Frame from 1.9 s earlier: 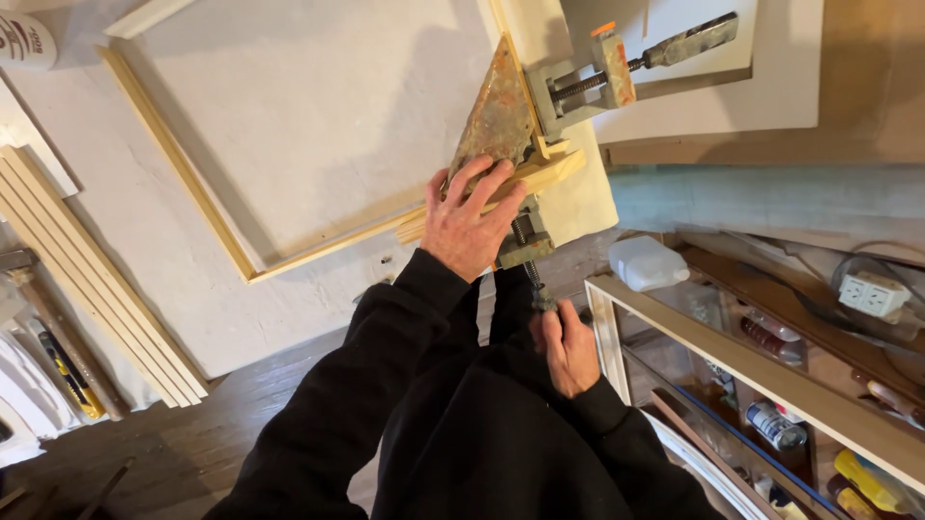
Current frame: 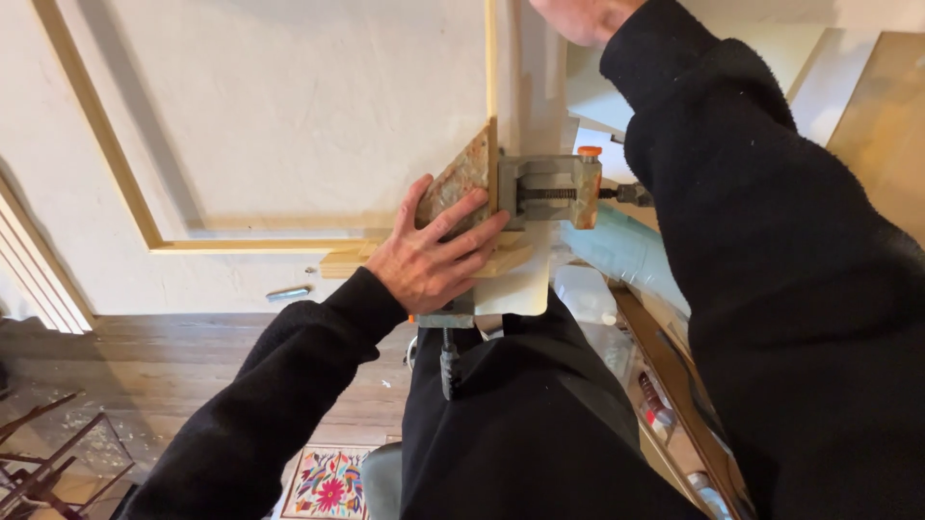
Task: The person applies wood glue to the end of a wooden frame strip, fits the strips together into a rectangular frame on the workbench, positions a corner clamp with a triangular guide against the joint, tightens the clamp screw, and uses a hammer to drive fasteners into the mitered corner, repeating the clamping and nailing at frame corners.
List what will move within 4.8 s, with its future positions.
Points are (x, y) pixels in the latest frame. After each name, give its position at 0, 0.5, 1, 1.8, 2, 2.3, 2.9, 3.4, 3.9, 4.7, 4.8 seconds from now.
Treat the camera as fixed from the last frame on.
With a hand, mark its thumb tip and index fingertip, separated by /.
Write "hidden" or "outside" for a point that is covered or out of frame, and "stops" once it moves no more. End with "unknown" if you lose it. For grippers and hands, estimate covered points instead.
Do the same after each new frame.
black clamp screw handle: (636, 195) (660, 189) (655, 187) (628, 189) (635, 186) (618, 193) (598, 205) (655, 180) (655, 180) hidden hidden
black clamp screw handle: (449, 370) (449, 370) (449, 370) (449, 370) (449, 370) (449, 370) (449, 370) (454, 342) (461, 333) hidden hidden
left hand: (472, 279)/(484, 246) (471, 265)/(480, 240) (464, 266)/(472, 243) (458, 271)/(465, 239) (458, 270)/(463, 241) (455, 270)/(460, 240) (448, 276)/(452, 238) (468, 253)/(491, 210) (467, 241)/(494, 196) (321, 240)/(334, 207) (315, 243)/(332, 227)

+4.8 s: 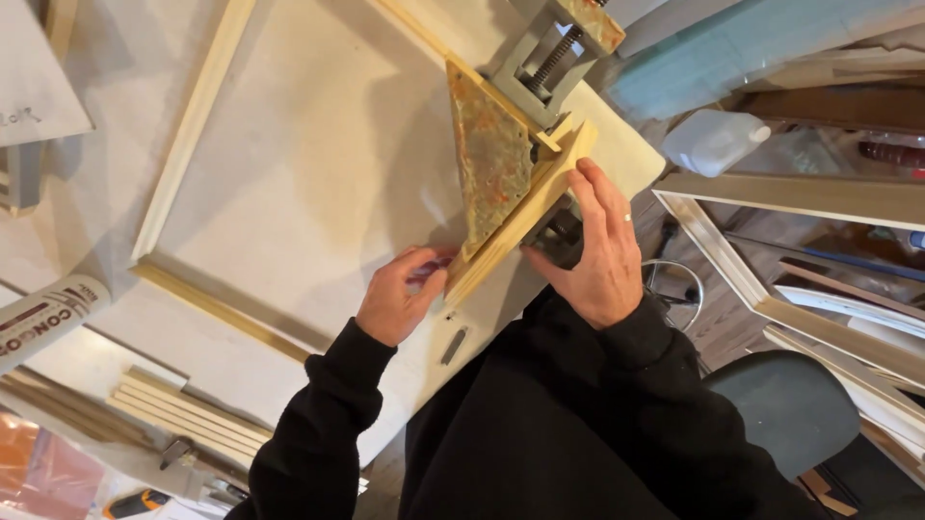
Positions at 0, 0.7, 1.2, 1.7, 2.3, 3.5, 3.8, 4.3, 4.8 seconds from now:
short mitered wooden block: (520, 217) (505, 240) (501, 244) (504, 243) (499, 235) (493, 238) (490, 235) (483, 237) (525, 227)
right hand: (532, 246)/(577, 169) (540, 249)/(553, 206) (539, 252)/(552, 210) (539, 249)/(555, 209) (545, 220)/(600, 159) (549, 221)/(596, 151) (556, 224)/(590, 157) (613, 184)/(620, 187) (596, 187)/(630, 161)

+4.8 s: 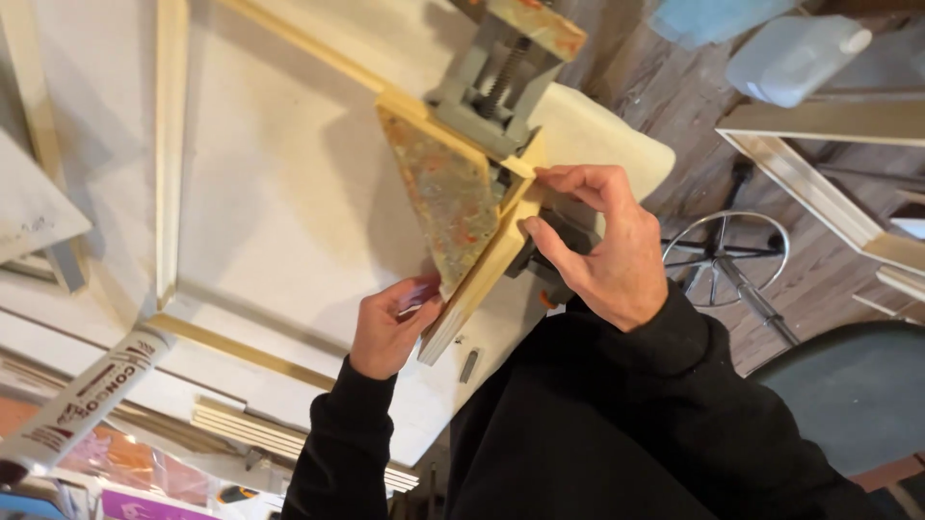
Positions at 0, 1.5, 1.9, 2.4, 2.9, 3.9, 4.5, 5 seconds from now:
black clamp screw handle: hidden (641, 300) (643, 293) (635, 293) (623, 289) (616, 273) (608, 257) (518, 416)
short mitered wooden block: (488, 257) (385, 362) stops
small metal nail: (460, 339) (460, 339) (460, 339) (460, 339) hidden hidden hidden (390, 381)
left hand: (435, 302)/(435, 280) (434, 296)/(434, 271) (431, 297)/(433, 272) (424, 298)/(427, 272) (438, 275)/(429, 249) (504, 243)/(493, 185) (481, 248)/(454, 196) (410, 382)/(392, 381)
right hand: (532, 219)/(566, 182) (645, 276)/(611, 295) (629, 302)/(637, 268) (622, 301)/(619, 273) (608, 291)/(616, 267) (584, 271)/(619, 277) (584, 276)/(606, 272) (566, 317)/(557, 292)

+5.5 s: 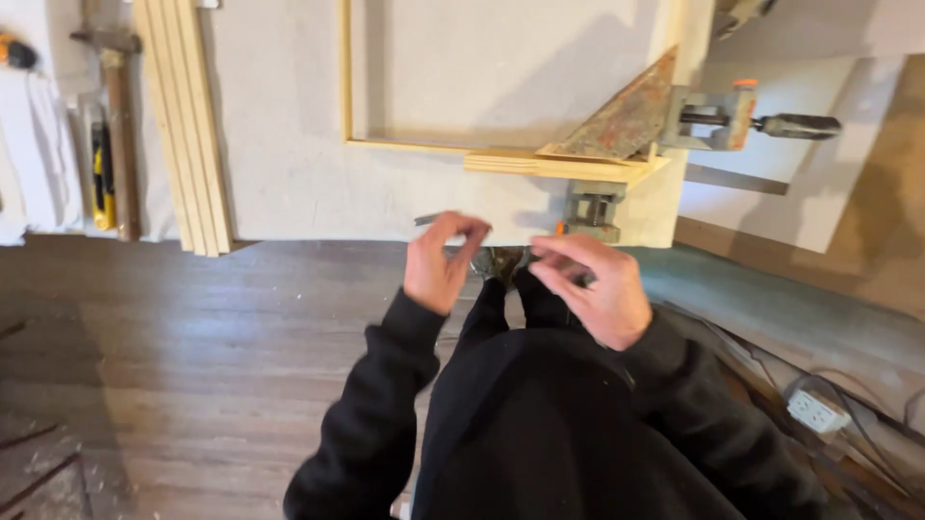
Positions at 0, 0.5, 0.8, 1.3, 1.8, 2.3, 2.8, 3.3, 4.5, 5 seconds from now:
small metal nail: (486, 228) (489, 324) (473, 359) (472, 362) (450, 405) (454, 401) (458, 414) (465, 408) (479, 406) (485, 389)
left hand: (477, 228)/(480, 219) (481, 323)/(490, 314) (467, 353)/(470, 347) (461, 360)/(473, 356) (442, 414)/(431, 408) (441, 396)/(450, 388) (453, 406)/(461, 394) (454, 405)/(466, 400) (462, 414)/(476, 395) (481, 389)/(486, 386)
right hand: (542, 268)/(538, 240) (495, 336)/(496, 325) (486, 362)/(490, 350) (514, 373)/(512, 377) (469, 403)/(468, 393) (506, 378)/(505, 381) (473, 418)/(471, 406) (516, 383)/(520, 379) (496, 390)/(504, 382) (522, 390)/(527, 380)

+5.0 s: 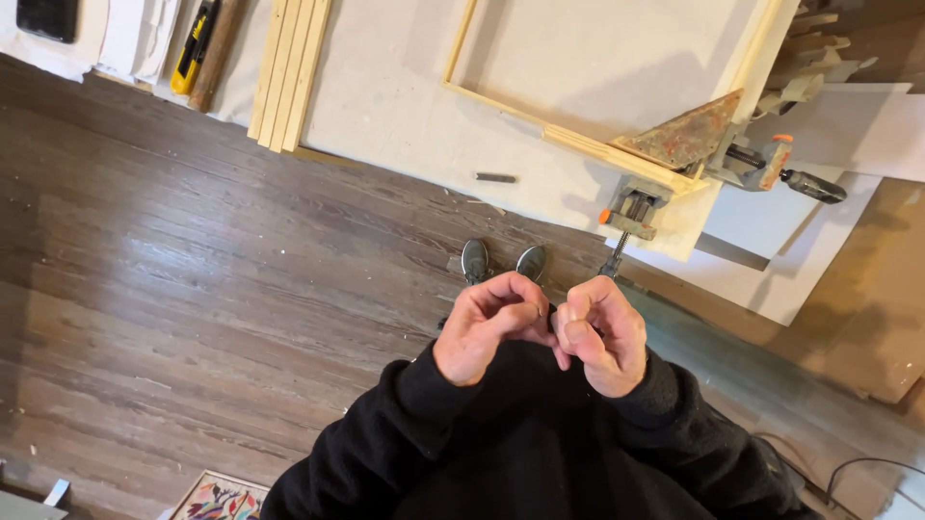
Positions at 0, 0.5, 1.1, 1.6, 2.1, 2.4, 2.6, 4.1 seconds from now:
wooden-handled hammer: (218, 51) (218, 51) (218, 51) (218, 51) (218, 51) (183, 58) (202, 50) (784, 110)
small metal nail: (541, 309) (581, 314) (589, 316) (568, 310) (379, 283) (315, 324) (323, 318) (679, 179)
left hand: (531, 312)/(537, 310) (571, 316)/(574, 316) (582, 314)/(589, 319) (556, 317)/(561, 310) (377, 293)/(376, 281) (315, 332)/(312, 325) (322, 325)/(319, 318) (677, 185)/(679, 178)
right hand: (564, 326)/(571, 318) (590, 323)/(599, 308) (627, 320)/(633, 312) (578, 315)/(572, 304) (360, 224)/(368, 232) (218, 62)/(260, 88) (227, 51)/(268, 72) (681, 183)/(703, 184)

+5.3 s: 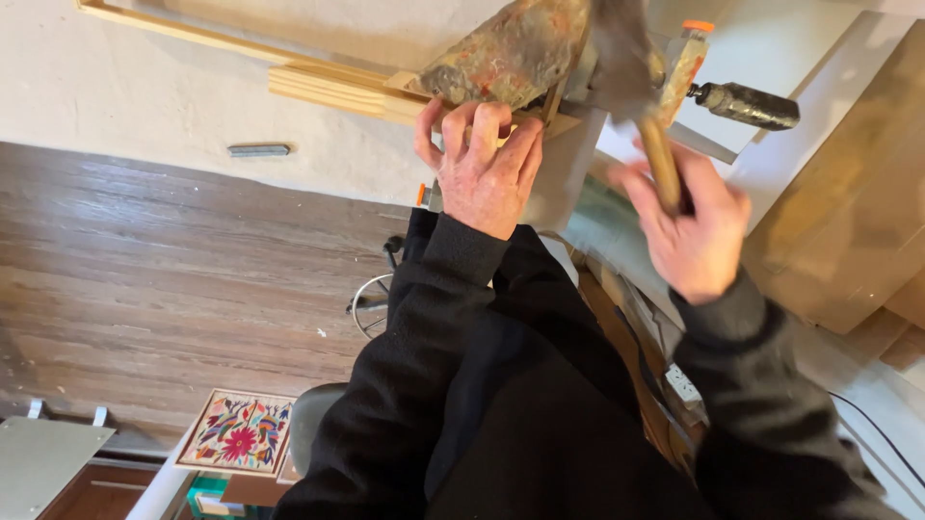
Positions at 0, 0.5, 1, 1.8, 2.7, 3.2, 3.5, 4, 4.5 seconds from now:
wooden-handled hammer: (646, 123) (647, 224) (632, 224) (610, 219) (605, 211) (641, 233) (637, 246) (600, 248) (533, 207)
left hand: (537, 133)/(532, 127) (535, 136)/(531, 130) (529, 136)/(526, 131) (530, 136)/(528, 131) (529, 135)/(526, 129) (521, 149)/(513, 114) (487, 150)/(475, 36) (484, 117)/(459, 4) (481, 126)/(465, 3)
right hand: (625, 171)/(643, 147) (635, 276)/(650, 244) (642, 282)/(654, 243) (626, 279)/(639, 234) (618, 275)/(637, 230) (643, 296)/(657, 248) (631, 328)/(639, 285) (612, 322)/(622, 288) (576, 274)/(583, 249)

